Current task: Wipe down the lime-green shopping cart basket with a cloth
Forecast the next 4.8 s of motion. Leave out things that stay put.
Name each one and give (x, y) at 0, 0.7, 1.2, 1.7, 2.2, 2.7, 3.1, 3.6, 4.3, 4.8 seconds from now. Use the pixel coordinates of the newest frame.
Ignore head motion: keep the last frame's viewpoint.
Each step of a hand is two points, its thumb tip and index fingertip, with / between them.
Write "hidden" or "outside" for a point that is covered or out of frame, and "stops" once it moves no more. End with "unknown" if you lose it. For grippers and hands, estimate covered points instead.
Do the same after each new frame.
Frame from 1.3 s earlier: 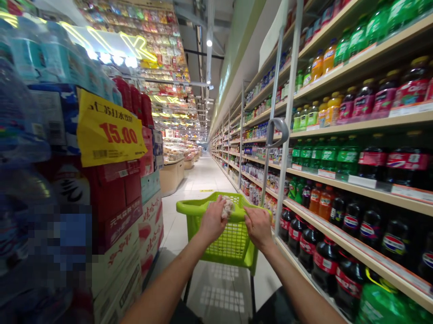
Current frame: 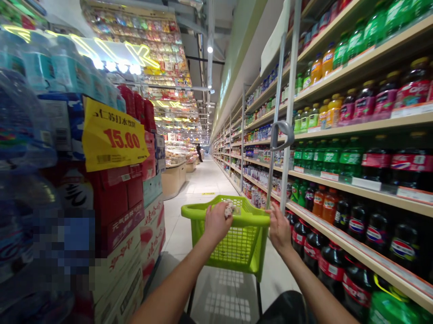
small crumpled white cloth: (229, 210) (245, 216) (240, 214) (220, 213) (208, 212) (207, 211) (202, 207) (219, 208) (238, 210) (241, 209)
left hand: (232, 217)/(233, 207) (239, 219)/(244, 208) (234, 219)/(241, 208) (212, 216)/(220, 207) (203, 216)/(210, 206) (206, 217)/(212, 206) (203, 212)/(210, 203) (221, 214)/(229, 205) (235, 217)/(242, 210) (236, 218)/(243, 212)
right hand: (270, 216)/(268, 203) (257, 217)/(255, 202) (257, 219)/(255, 205) (256, 220)/(254, 206) (258, 221)/(256, 208) (263, 219)/(261, 208) (263, 219)/(260, 210) (259, 220)/(256, 211) (264, 220)/(261, 209) (264, 220)/(260, 210)

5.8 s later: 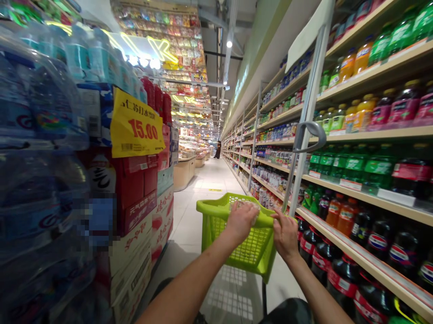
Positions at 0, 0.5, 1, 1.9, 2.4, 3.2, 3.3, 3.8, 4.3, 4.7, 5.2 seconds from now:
small crumpled white cloth: (255, 210) (254, 212) (233, 211) (271, 218) (265, 213) (262, 215) (281, 212) (279, 208) (274, 210) (273, 207) (266, 207)
left hand: (249, 216)/(257, 211) (253, 215)/(261, 207) (232, 223)/(229, 203) (230, 216)/(227, 204) (232, 217)/(228, 205) (232, 215)/(228, 204) (233, 216)/(228, 205) (235, 218)/(229, 206) (243, 219)/(235, 207) (232, 219)/(224, 214) (235, 219)/(226, 214)
right hand: (276, 221)/(272, 209) (273, 218)/(272, 205) (234, 218)/(230, 206) (275, 221)/(270, 213) (265, 227)/(261, 214) (266, 220)/(260, 212) (279, 215)/(273, 210) (273, 207)/(266, 205) (269, 207)/(264, 201) (264, 206)/(259, 201) (263, 207)/(258, 202)

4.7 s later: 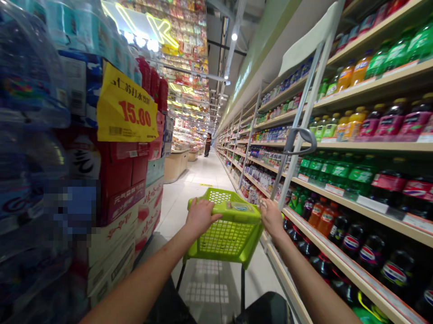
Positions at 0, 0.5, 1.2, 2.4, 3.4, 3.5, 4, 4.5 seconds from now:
small crumpled white cloth: (262, 206) (256, 205) (230, 205) (237, 210) (268, 220) (270, 216) (261, 212) (264, 214)
left hand: (222, 215)/(215, 209) (225, 215)/(217, 210) (224, 213)/(215, 213) (231, 225)/(225, 214) (244, 234)/(243, 215) (245, 235)/(244, 215) (237, 237)/(237, 215) (227, 237)/(229, 217)
right hand: (254, 204)/(250, 199) (253, 205)/(249, 200) (236, 207)/(231, 201) (244, 213)/(238, 205) (266, 225)/(267, 211) (271, 223)/(267, 211) (260, 220)/(255, 213) (269, 218)/(263, 211)

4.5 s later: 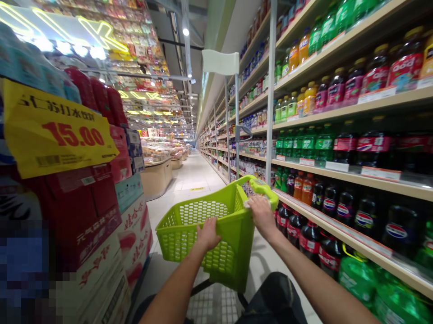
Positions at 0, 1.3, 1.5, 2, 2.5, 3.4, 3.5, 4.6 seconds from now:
lime-green shopping cart: (215, 229) (218, 231) (218, 231) (219, 233) (219, 231) (219, 237) stops
small crumpled white cloth: (248, 203) (268, 203) (252, 234) (257, 230) (255, 214) (236, 216) (253, 203) (229, 220)
right hand: (253, 206)/(246, 202) (274, 217)/(266, 207) (264, 236)/(252, 229) (265, 236)/(255, 227) (264, 224)/(256, 214) (246, 221)/(236, 216) (256, 211)/(248, 205) (239, 222)/(232, 218)

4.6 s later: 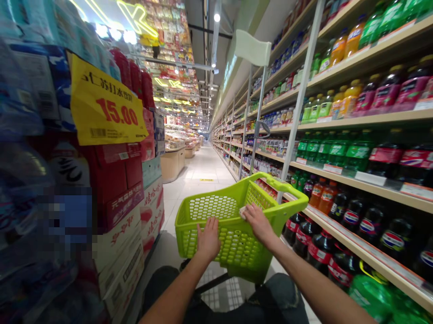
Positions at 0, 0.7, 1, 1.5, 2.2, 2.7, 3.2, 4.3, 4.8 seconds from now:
small crumpled white cloth: (244, 212) (227, 218) (213, 220) (187, 226) (200, 222) (208, 222) (220, 222) (231, 221) (232, 221)
left hand: (216, 239)/(218, 218) (195, 241)/(197, 220) (209, 231)/(210, 210) (186, 231)/(195, 220) (199, 226)/(206, 221) (202, 228)/(209, 218) (213, 229)/(220, 220) (224, 227)/(231, 219) (225, 226)/(232, 218)
right hand: (253, 216)/(246, 211) (233, 223)/(227, 215) (209, 224)/(207, 207) (250, 220)/(248, 213) (252, 221)/(250, 213) (256, 218)/(255, 213) (258, 218)/(257, 213) (263, 218)/(260, 212) (266, 218)/(262, 211)

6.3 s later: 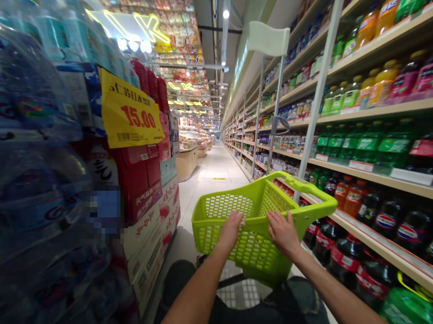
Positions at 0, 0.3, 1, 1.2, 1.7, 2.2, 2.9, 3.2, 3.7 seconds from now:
lime-green shopping cart: (253, 224) (253, 222) (248, 220) (247, 220) (248, 218) (253, 216) (261, 215) stops
small crumpled white cloth: (242, 221) (250, 217) (270, 210) (278, 205) (272, 228) (231, 235) (212, 234) (215, 235) (200, 234)
left hand: (236, 222)/(242, 214) (236, 232)/(235, 214) (223, 235)/(226, 214) (222, 235)/(226, 214) (226, 231)/(227, 212) (195, 229)/(203, 217) (208, 235)/(213, 225) (212, 236)/(212, 236) (194, 226)/(202, 232)
right hand: (270, 224)/(263, 214) (239, 236)/(233, 216) (278, 216)/(268, 209) (285, 213)/(275, 205) (284, 240)/(274, 228) (233, 243)/(225, 238) (220, 236)/(212, 227) (221, 235)/(215, 222) (205, 235)/(198, 231)

